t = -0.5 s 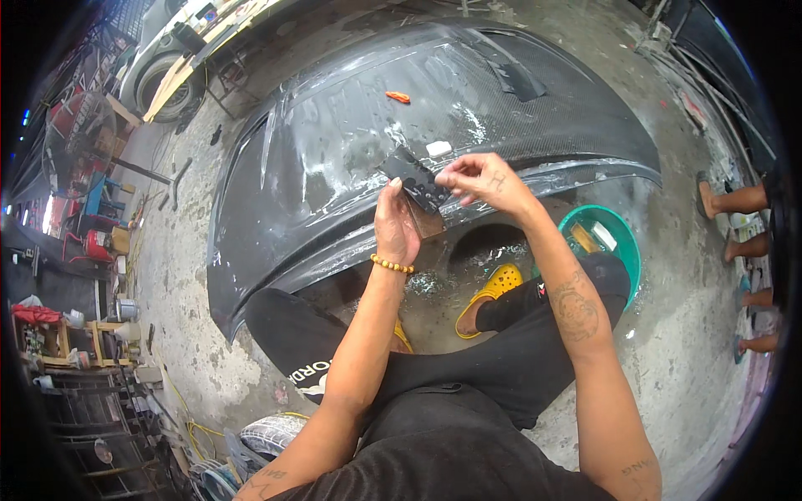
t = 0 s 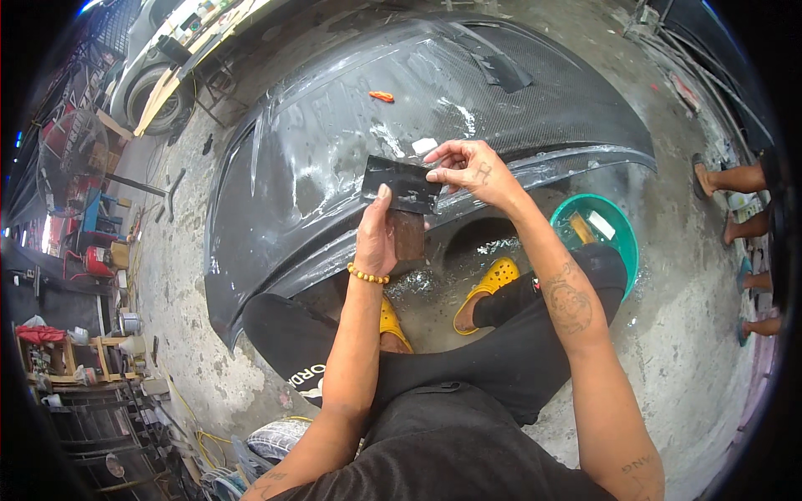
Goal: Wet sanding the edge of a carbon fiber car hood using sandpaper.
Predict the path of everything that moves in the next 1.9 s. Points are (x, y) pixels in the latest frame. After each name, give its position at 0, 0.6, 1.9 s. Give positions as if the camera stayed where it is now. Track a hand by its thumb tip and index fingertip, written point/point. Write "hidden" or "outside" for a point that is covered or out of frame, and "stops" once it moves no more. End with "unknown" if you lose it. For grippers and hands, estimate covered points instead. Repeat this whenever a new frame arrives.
black sandpaper sheet: (401, 185) (385, 193) (397, 206)
brown sanding block: (409, 229) (399, 229) (406, 252)
left hand: (381, 185)/(409, 183) (374, 201)/(382, 191) (377, 205)/(413, 205)
right hand: (430, 175)/(428, 166) (416, 215)/(413, 202) (424, 195)/(418, 186)

